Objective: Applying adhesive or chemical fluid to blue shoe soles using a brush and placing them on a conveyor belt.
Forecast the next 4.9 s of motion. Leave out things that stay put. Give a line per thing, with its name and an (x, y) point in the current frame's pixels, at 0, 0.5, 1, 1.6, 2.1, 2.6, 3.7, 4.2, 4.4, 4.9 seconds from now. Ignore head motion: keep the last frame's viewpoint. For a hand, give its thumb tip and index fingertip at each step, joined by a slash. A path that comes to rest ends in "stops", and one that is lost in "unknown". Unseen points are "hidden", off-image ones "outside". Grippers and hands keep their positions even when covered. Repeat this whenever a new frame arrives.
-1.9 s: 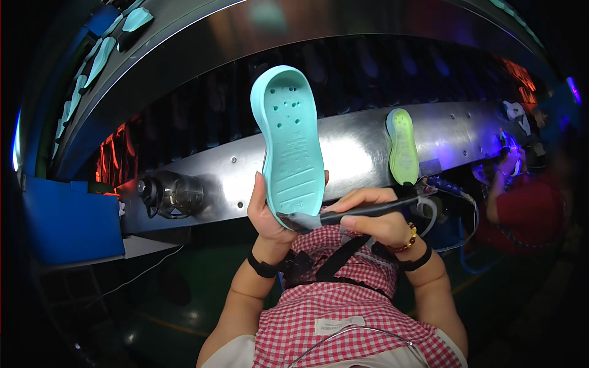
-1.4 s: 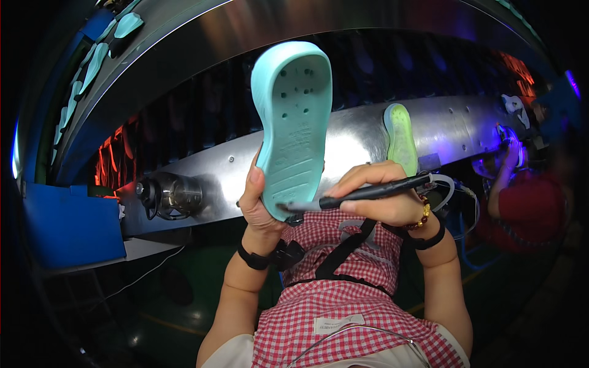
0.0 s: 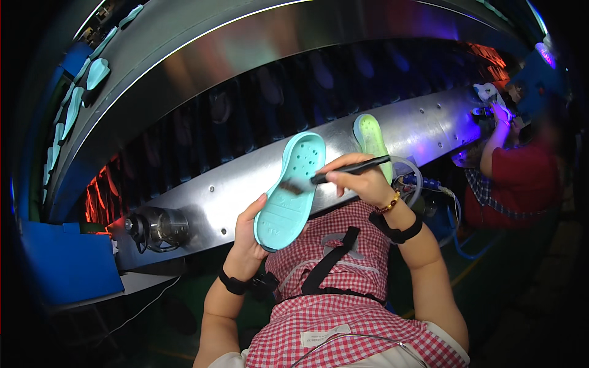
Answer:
black-handled glue brush: (336, 173) (369, 189) (388, 186) (412, 100) (422, 94) (419, 143) (304, 201) (324, 241) (316, 236) (314, 215)
light blue shoe sole: (291, 190) (223, 144) (126, 37) stops
light blue shoe sole: hidden outside outside outside outside (219, 158) (272, 218) (261, 213) (242, 209) (236, 197)
left hand: (266, 197)/(290, 189) (133, 187)/(186, 156) (73, 36)/(119, 23) outside outside (240, 208)/(286, 155) (225, 211)/(262, 190) (220, 212)/(267, 191) (198, 222)/(240, 185) (189, 211)/(226, 170)
right hand: (330, 177)/(322, 171) (379, 189)/(367, 181) (392, 186)/(380, 179) (415, 100)/(408, 96) (423, 96)/(417, 89) (423, 146)/(417, 136) (292, 215)/(285, 202) (313, 253)/(301, 242) (307, 246)/(297, 236) (311, 228)/(300, 218)

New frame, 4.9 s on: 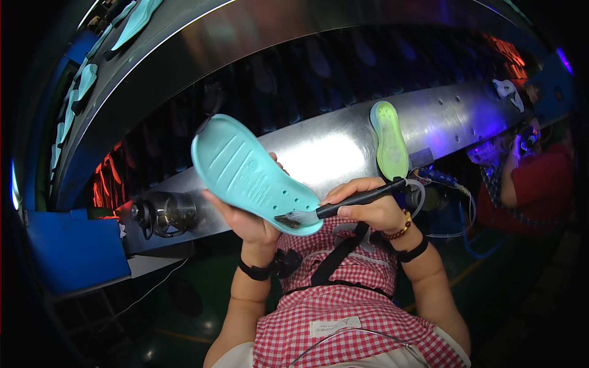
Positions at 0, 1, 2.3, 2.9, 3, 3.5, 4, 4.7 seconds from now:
black-handled glue brush: (342, 204) (356, 207) (334, 208) (333, 210) (328, 207) (326, 226) (337, 240) (360, 200)
light blue shoe sole: (255, 178) (322, 198) (280, 201) (252, 183) (258, 164) (271, 151) (281, 144) (319, 193)
left hand: (203, 192)/(247, 149) (286, 188)/(310, 189) (218, 191)/(270, 164) (186, 197)/(233, 153) (207, 190)/(249, 153) (233, 186)/(266, 154) (236, 172)/(276, 148) (297, 180)/(311, 181)
right hand: (338, 218)/(327, 206) (356, 220)/(344, 213) (328, 232)/(320, 219) (334, 214)/(327, 205) (334, 210)/(326, 203) (322, 233)/(311, 221) (334, 248)/(324, 238) (361, 209)/(347, 208)

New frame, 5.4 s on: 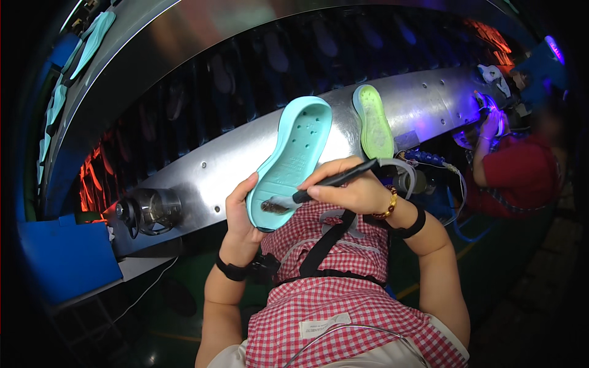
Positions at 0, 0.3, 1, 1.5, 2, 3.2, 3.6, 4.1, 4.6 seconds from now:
black-handled glue brush: (322, 186) (334, 166) (350, 217) (407, 209) (457, 137) (415, 134) (312, 173) (294, 232) (314, 241)
light blue shoe sole: (290, 164) (283, 164) (263, 157) outside (118, 5) stops
light blue shoe sole: hidden hidden hidden hidden hidden (272, 182) (282, 204) (259, 194) (274, 210)
left hand: (254, 174)/(281, 166) (254, 174)/(280, 164) (225, 185)/(256, 160) unknown
right hand: (313, 199)/(304, 191) (325, 168)/(319, 160) (372, 191)/(343, 206) (445, 193)/(411, 194) (458, 142)/(453, 128) (419, 139)/(412, 125) (309, 177)/(303, 164) (288, 241)/(278, 225) (295, 247)/(281, 233)

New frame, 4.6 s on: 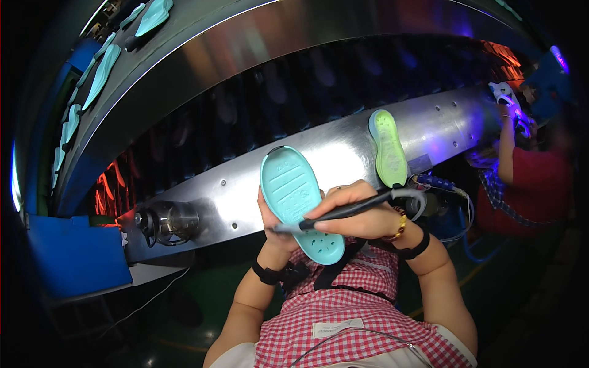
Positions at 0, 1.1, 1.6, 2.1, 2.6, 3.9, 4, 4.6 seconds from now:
black-handled glue brush: (336, 213) (329, 200) (343, 224) (338, 213) (337, 195) (327, 207) (328, 216) (317, 218)
light blue shoe sole: (299, 204) (253, 163) (308, 166) (311, 189) (293, 191) (253, 182) (250, 182) (260, 157)
left hand: (256, 189)/(296, 172) (212, 191)/(260, 150) (261, 174)/(293, 166) (286, 181)/(304, 179) (245, 188)/(273, 187) (194, 189)/(244, 145) (190, 192)/(241, 145) (229, 179)/(262, 154)
right hand: (321, 218)/(311, 207) (330, 209)/(321, 197) (334, 234)/(322, 224) (343, 222)/(329, 217) (341, 216)/(330, 205) (325, 227)/(314, 215) (324, 228)/(313, 217) (311, 228)/(302, 216)

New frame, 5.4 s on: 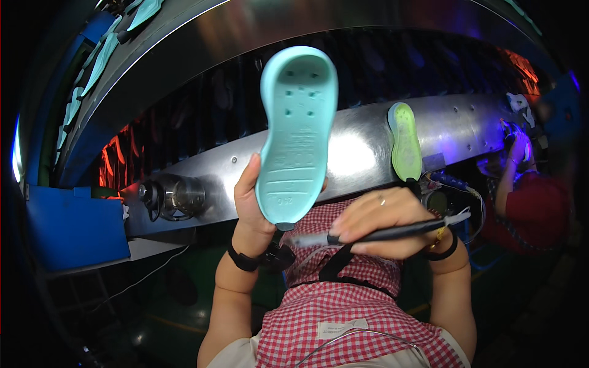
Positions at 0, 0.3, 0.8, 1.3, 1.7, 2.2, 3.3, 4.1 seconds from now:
black-handled glue brush: (364, 236) (371, 223) (380, 201) (351, 206) (341, 212) (358, 211) (344, 225) (364, 174)
light blue shoe sole: (295, 138) (337, 170) (323, 172) (316, 168) (317, 166) (324, 165) (328, 182) (310, 179)
left hand: (250, 153)/(297, 137) (310, 164)/(330, 164) (302, 166)/(316, 168) (285, 164)/(312, 160) (281, 163)/(311, 158) (288, 166)/(317, 164) (289, 182)/(316, 179) (286, 180)/(312, 177)
right hand: (356, 251)/(347, 240) (366, 230)/(352, 226) (380, 211)/(362, 202) (362, 221)/(344, 215) (351, 237)/(343, 225) (356, 223)/(346, 211) (350, 229)/(337, 225) (359, 179)/(354, 168)

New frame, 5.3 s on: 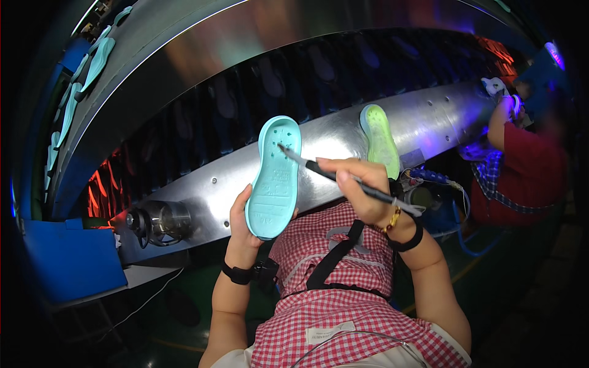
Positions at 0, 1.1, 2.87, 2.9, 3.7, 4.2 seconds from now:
black-handled glue brush: (336, 175) (380, 162) (438, 137) (433, 138) (310, 191) (302, 249)
light blue shoe sole: (274, 178) (257, 169) (140, 22) stops
light blue shoe sole: hidden hidden outside outside (285, 223) (256, 219)
left hand: (249, 186)/(276, 175) (228, 182)/(263, 166) unknown
right hand: (340, 174)/(326, 163) (414, 149)/(382, 147) (437, 142)/(433, 132) (434, 141)/(430, 131) (305, 195)/(302, 184) (300, 258)/(290, 247)

